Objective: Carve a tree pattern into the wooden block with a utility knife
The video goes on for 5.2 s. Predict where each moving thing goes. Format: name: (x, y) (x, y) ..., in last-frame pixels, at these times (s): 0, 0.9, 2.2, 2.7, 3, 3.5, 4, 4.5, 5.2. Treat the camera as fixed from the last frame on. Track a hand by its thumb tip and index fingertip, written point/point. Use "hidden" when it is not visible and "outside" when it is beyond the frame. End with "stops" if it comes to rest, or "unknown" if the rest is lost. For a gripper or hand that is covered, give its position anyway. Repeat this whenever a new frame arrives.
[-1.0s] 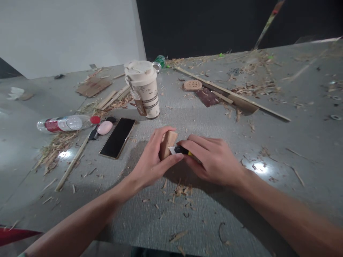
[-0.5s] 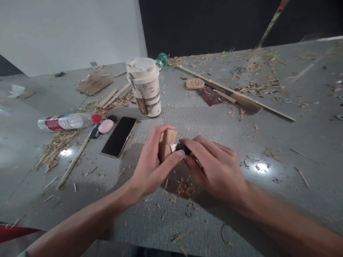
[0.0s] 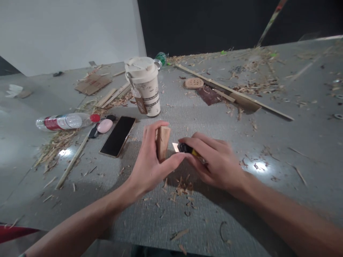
carved wooden block: (163, 143) (167, 143) (166, 142) (165, 145) (165, 144) (164, 144) (163, 147) (167, 151) (169, 152)
black and yellow utility knife: (190, 151) (185, 148) (185, 148) (186, 148) (187, 151) (185, 150) (183, 148) (204, 129) (185, 155)
left hand: (180, 152)/(168, 126) (179, 146)/(172, 133) (181, 150)/(172, 131) (182, 150)/(172, 131) (182, 154)/(172, 131) (185, 151)/(170, 130) (182, 146)/(168, 132) (181, 150)/(173, 138) (187, 162)/(182, 141)
right hand: (185, 153)/(181, 147) (183, 150)/(180, 147) (186, 149)/(179, 144) (189, 150)/(179, 144) (190, 154)/(180, 149) (187, 152)/(177, 145) (185, 149)/(178, 142) (200, 132)/(193, 125) (185, 157)/(178, 155)

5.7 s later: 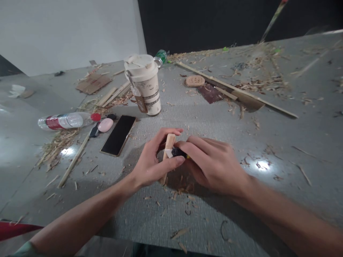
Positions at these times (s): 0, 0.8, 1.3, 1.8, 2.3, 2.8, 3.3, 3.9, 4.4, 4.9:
carved wooden block: (168, 152) (167, 151) (167, 150) (165, 152) (165, 150) (163, 155) (164, 153) (163, 157) (166, 156) (163, 158)
left hand: (186, 159)/(182, 136) (185, 156)/(177, 134) (186, 154)/(175, 133) (184, 151)/(173, 137) (184, 154)/(173, 134) (184, 153)/(171, 140) (185, 157)/(172, 139) (185, 151)/(170, 148) (186, 156)/(175, 146) (183, 151)/(170, 151)
right hand: (184, 153)/(179, 152) (187, 152)/(178, 147) (184, 152)/(180, 147) (186, 150)/(180, 144) (185, 153)/(178, 150) (184, 151)/(178, 147) (183, 156)/(177, 152) (185, 153)/(177, 148) (184, 157)/(178, 152) (184, 152)/(179, 146)

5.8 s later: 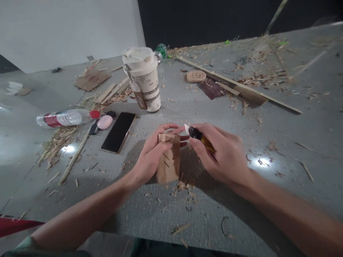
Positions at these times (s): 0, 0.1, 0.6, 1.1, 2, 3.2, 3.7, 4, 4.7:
carved wooden block: (168, 158) (167, 155) (170, 160) (169, 159) (169, 156) (161, 143) (171, 134) (189, 130) (183, 148)
black and yellow utility knife: (200, 137) (200, 137) (202, 136) (201, 137) (199, 154) (189, 170) (209, 145) (233, 124) (215, 139)
left hand: (175, 142)/(178, 129) (174, 138)/(175, 127) (166, 134)/(174, 129) (170, 140)/(174, 128) (169, 136)/(173, 132) (144, 120)/(155, 115) (153, 122)/(158, 119) (180, 140)/(176, 132) (190, 159)/(187, 137)
right hand: (192, 138)/(188, 134) (192, 138)/(188, 133) (192, 137)/(188, 134) (191, 137)/(189, 137) (189, 149)/(185, 151) (176, 167)/(187, 168) (192, 138)/(201, 152) (215, 114)/(213, 131) (193, 129)/(200, 144)

